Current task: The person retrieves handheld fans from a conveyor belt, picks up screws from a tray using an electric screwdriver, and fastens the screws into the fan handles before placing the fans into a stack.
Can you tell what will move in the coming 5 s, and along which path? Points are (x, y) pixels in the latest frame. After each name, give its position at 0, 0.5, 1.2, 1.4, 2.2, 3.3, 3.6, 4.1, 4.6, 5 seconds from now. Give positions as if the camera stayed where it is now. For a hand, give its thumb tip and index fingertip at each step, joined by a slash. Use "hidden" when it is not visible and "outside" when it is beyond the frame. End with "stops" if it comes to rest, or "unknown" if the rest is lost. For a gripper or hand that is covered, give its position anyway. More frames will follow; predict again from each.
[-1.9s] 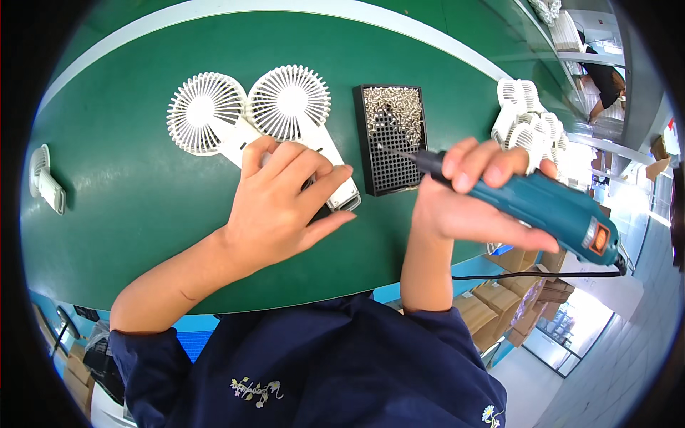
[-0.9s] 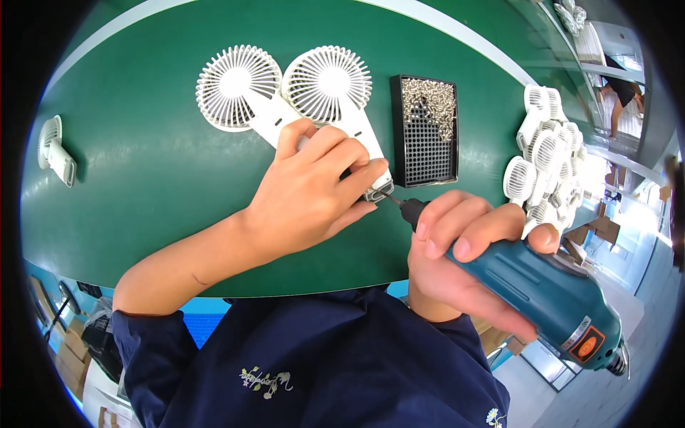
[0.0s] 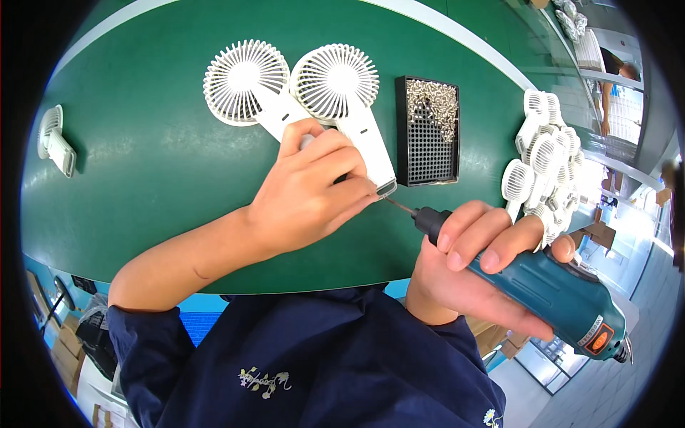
teal electric screwdriver: (527, 280) (509, 287) (423, 330) (417, 332) (449, 319) (522, 257) (522, 246) (526, 238) (521, 231) (513, 216)
left hand: (358, 199)/(364, 191) (353, 184)/(362, 176) (359, 181)/(363, 174) (360, 179)/(362, 174) (360, 183)/(364, 175) (363, 204)/(371, 195) (361, 203)/(370, 195) (368, 209)/(379, 194) stops
right hand: (548, 345)/(576, 240) (515, 354)/(561, 248) (409, 330)/(440, 344) (397, 331)/(424, 346) (445, 339)/(472, 312) (556, 310)/(576, 232) (559, 300)/(565, 213) (566, 287)/(569, 205) (558, 268)/(565, 195) (551, 245)/(550, 184)

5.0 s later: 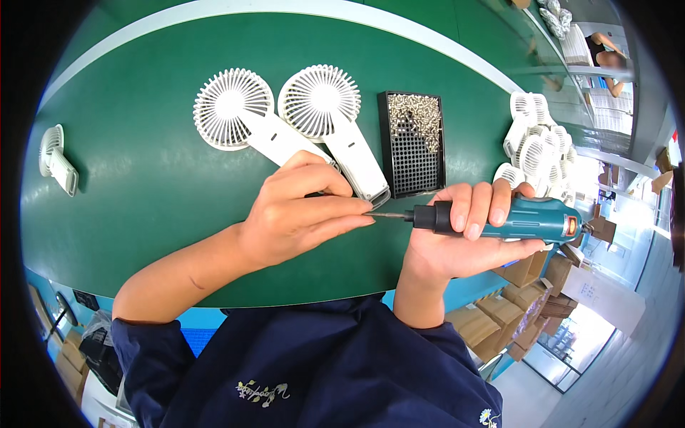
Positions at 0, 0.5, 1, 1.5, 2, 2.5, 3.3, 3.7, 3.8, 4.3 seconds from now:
teal electric screwdriver: (501, 219) (491, 289) (488, 303) (502, 278) (491, 269) (497, 276) (477, 256) (493, 243) (492, 238) (474, 239)
left hand: (358, 222)/(363, 204) (324, 215)/(351, 211) (327, 214)/(351, 218) (356, 236)/(356, 173) (356, 222)/(366, 169) (355, 222)/(365, 171) (316, 209)/(318, 175) (334, 233)/(329, 219) (333, 238)/(329, 220) (301, 206)/(299, 151)
right hand: (542, 245)/(536, 184) (528, 323)/(546, 260) (512, 350)/(541, 286) (522, 352)/(549, 245) (513, 342)/(521, 218) (520, 347)/(542, 237) (508, 330)/(510, 198) (556, 293)/(535, 187) (555, 290)/(527, 184) (532, 333)/(530, 158)

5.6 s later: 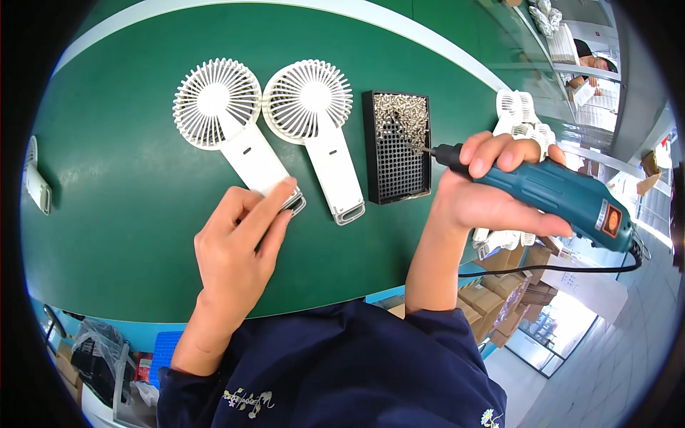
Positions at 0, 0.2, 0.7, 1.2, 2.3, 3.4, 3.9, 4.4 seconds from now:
teal electric screwdriver: (535, 187) (533, 179) (541, 217) (496, 245) (410, 306) (385, 322) (381, 323) (381, 316)
white handheld fan: (238, 137) (239, 137) (236, 138) (240, 135) (258, 126) hidden hidden hidden
left hand: (283, 213)/(286, 180) (283, 213)/(291, 190) (304, 225)/(304, 203) (322, 242)/(319, 230) (283, 225)/(285, 174) unknown
right hand: (559, 256)/(562, 144) (555, 240)/(546, 130) (577, 272)/(585, 179) (560, 289)/(539, 193) (463, 395)/(443, 268) (450, 421)/(400, 293) (446, 422)/(387, 295) (449, 419)/(389, 271)

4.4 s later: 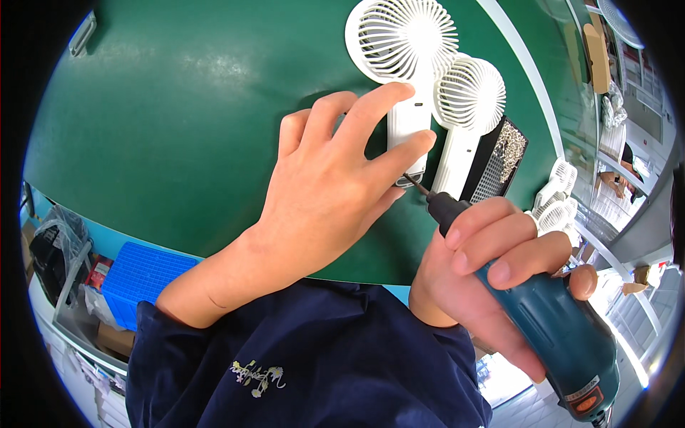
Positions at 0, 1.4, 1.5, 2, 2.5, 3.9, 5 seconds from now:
teal electric screwdriver: (527, 305) (544, 284) (549, 283) (536, 302) (535, 298) (543, 285) (436, 178)
white handheld fan: hidden (406, 87) (406, 86) (403, 83) (402, 83) (402, 83) (386, 85)
white handheld fan: (464, 128) (464, 128) (464, 128) (464, 128) (464, 128) (455, 129) (490, 123)
right hand: (526, 394)/(602, 270) (552, 361)/(604, 251) (555, 361)/(606, 261) (539, 362)/(587, 282) (541, 357)/(584, 274) (549, 341)/(587, 263) (398, 204)/(434, 154)

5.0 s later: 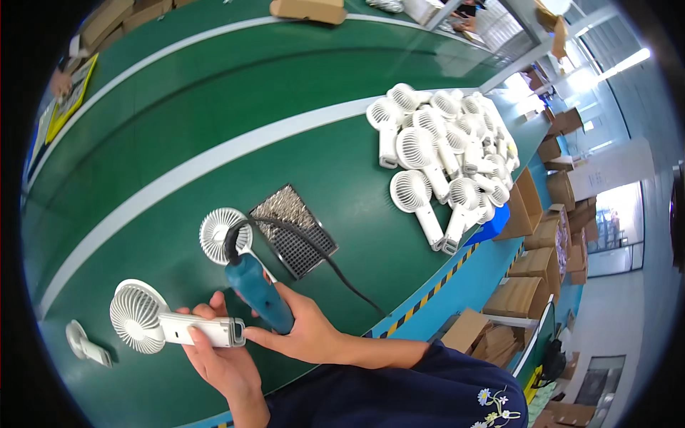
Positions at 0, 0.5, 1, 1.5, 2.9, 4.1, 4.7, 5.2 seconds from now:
teal electric screwdriver: (260, 294) (263, 276) (423, 223) (494, 168) (431, 270) (403, 273) (420, 259) (491, 244)
white handheld fan: (169, 325) (181, 283) (317, 197) (488, 141) (478, 143) stops
white handheld fan: (233, 244) (233, 244) (233, 244) (242, 256) (235, 265) (331, 258) (353, 153) (353, 147)
left hand: (192, 327)/(189, 302) (197, 296)/(205, 271) (338, 256)/(324, 207) (241, 270)/(246, 233) (244, 296)/(256, 275) (330, 286)/(353, 265) (351, 179)/(368, 176) (347, 183)/(372, 150)
right hand: (251, 331)/(246, 287) (251, 318)/(246, 273) (393, 235)/(395, 218) (487, 153)/(485, 156) (397, 284)/(403, 265) (374, 302)/(373, 291) (400, 267)/(401, 258) (482, 239)/(480, 243)

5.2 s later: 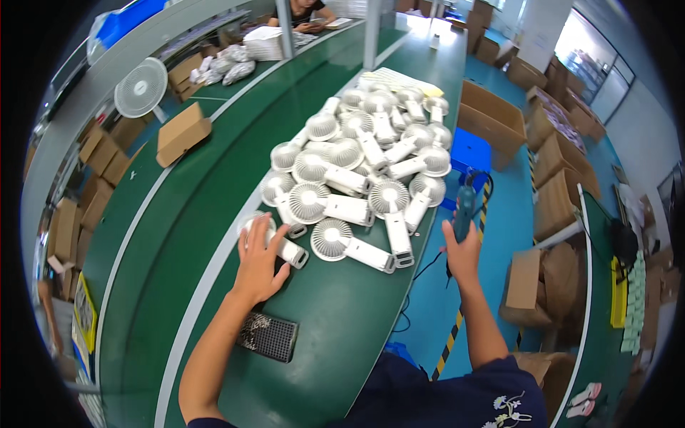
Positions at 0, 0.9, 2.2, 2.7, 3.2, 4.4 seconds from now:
teal electric screwdriver: (463, 217) (462, 200) (269, 344) (272, 345) (263, 364) (261, 426)
white handheld fan: outside outside (235, 407) (242, 404) (245, 396) (249, 398)
left hand: (289, 266)/(288, 228) (242, 308)/(213, 274) (282, 399)/(264, 395) (291, 396)/(284, 399) (299, 405)/(291, 406) (296, 408)/(262, 395)
right hand: (448, 222)/(454, 222) (464, 201)/(463, 192) (305, 331)/(233, 328) (285, 330)/(251, 332) (278, 361)/(245, 356) outside/(246, 418)

